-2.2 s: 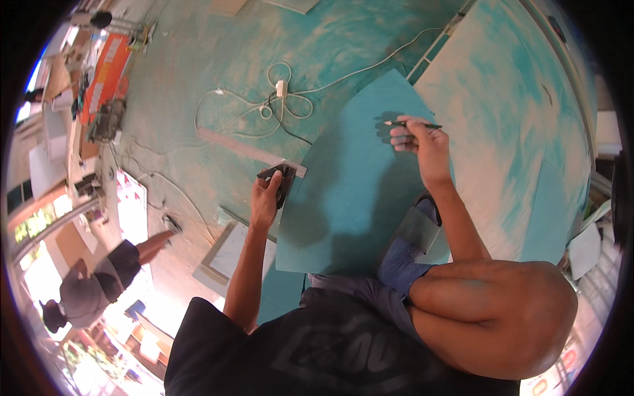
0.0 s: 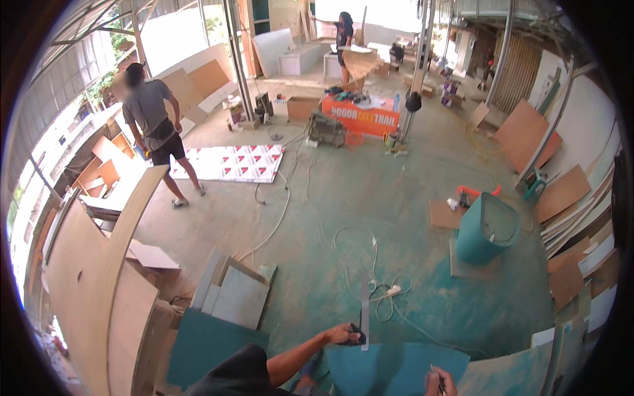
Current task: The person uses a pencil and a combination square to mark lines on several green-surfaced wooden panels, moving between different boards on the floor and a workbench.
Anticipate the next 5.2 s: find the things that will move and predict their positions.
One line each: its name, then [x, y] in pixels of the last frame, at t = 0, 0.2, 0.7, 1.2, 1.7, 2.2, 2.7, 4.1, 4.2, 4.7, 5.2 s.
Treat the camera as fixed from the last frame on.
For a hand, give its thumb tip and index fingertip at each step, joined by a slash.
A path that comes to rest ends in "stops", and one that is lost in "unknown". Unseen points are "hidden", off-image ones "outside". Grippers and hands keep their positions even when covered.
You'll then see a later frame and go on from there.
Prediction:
combination square with steel ruler: [364, 322] [353, 321] [345, 322] [335, 323] [337, 323] [341, 323] [355, 323] [342, 313] [340, 314] [354, 277] [327, 276]
black pencil: [439, 381] [406, 374] [378, 375] [351, 364] [351, 359] [352, 359] [366, 357] hidden hidden [389, 346] [375, 342]
left hand: [360, 337]/[358, 339] [353, 338]/[352, 338] [340, 339]/[339, 339] [332, 340]/[331, 338] [334, 339]/[333, 337] [337, 338]/[336, 338] [351, 337]/[348, 338] [336, 338]/[339, 337] [332, 344]/[338, 341] [355, 314]/[357, 310] [336, 321]/[341, 316]
right hand: [433, 375]/[433, 369] [404, 370]/[405, 366] [373, 371]/[374, 367] [346, 361]/[349, 359] [345, 357]/[348, 356] [347, 356]/[350, 355] [361, 355]/[364, 354] [353, 349]/[332, 360] [347, 346]/[321, 358] [400, 329]/[384, 341] [364, 319]/[343, 334]

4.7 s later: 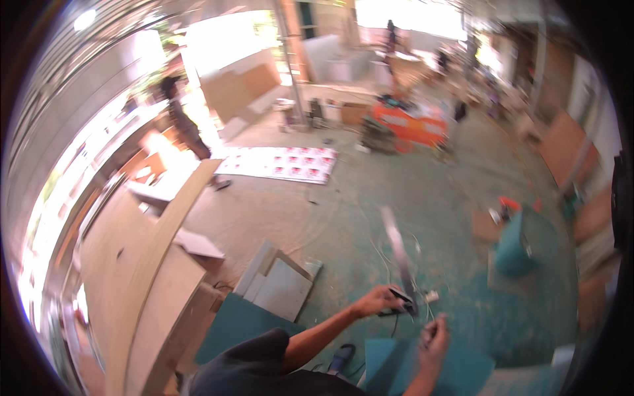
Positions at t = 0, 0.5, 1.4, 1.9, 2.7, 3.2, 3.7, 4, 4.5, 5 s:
combination square with steel ruler: [402, 269] [381, 265] [376, 284] [387, 304] [398, 314] [384, 313] [373, 318] [373, 317] [370, 318] [362, 320]
black pencil: [429, 335] [417, 330] [395, 322] [400, 338] [407, 357] [396, 355] [384, 355] [385, 353] [381, 353] [371, 354]
left hand: [400, 304]/[402, 300] [385, 306]/[389, 303] [387, 302]/[393, 298] [390, 321]/[393, 316] [405, 328]/[406, 323] [393, 331]/[393, 329] [382, 331]/[382, 329] [383, 332]/[382, 331] [380, 333]/[379, 331] [371, 335]/[370, 334]
right hand: [440, 319]/[425, 330] [411, 306]/[390, 320] [384, 316]/[380, 319] [421, 340]/[412, 350] [404, 352]/[402, 351] [392, 351]/[391, 350] [381, 351]/[381, 350] [381, 348]/[382, 347] [377, 349]/[378, 348] [367, 350]/[369, 348]

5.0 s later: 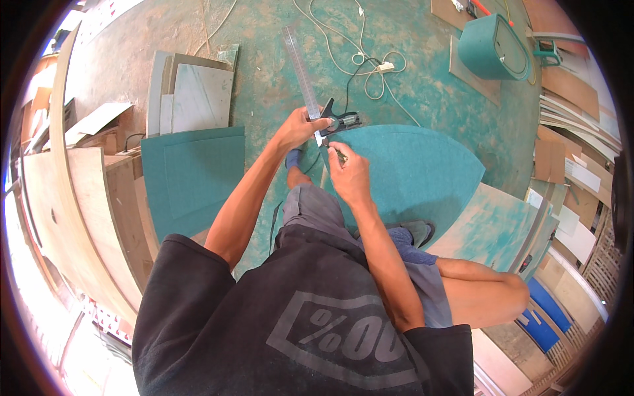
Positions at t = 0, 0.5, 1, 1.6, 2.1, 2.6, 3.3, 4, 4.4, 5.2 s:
combination square with steel ruler: [311, 101] [307, 104] [259, 127] [271, 100] [334, 87] [341, 77] [351, 77] stops
black pencil: [338, 153] [334, 155] [341, 171] [404, 239] [468, 340] hidden hidden hidden hidden hidden
left hand: [330, 122]/[328, 121] [324, 123]/[323, 124] [275, 143]/[275, 144] [282, 101]/[286, 104] [345, 87]/[343, 98] [361, 99]/[352, 111] [368, 105]/[354, 111] stops
right hand: [331, 148]/[332, 144] [327, 152]/[327, 148] [337, 167]/[335, 168] [401, 246]/[398, 226] [470, 330]/[467, 320] [442, 215]/[446, 216] [421, 208]/[433, 208] [419, 215]/[432, 212] stops

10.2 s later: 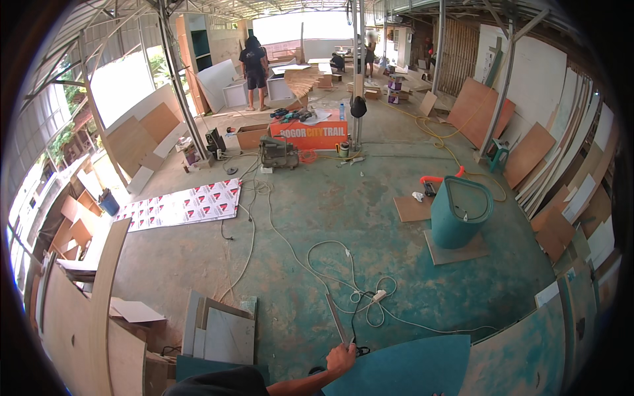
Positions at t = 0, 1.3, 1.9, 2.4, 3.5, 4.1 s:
combination square with steel ruler: [339, 328] [339, 326] [339, 326] [340, 325] [364, 320] [415, 315]
green curved triangular panel: [404, 368] [404, 368] [404, 368] [404, 368] [414, 387] outside
left hand: [354, 345]/[346, 351] [353, 345]/[346, 351] [354, 345]/[347, 351] [354, 345]/[347, 351] [372, 333]/[361, 339] [418, 330]/[407, 330]

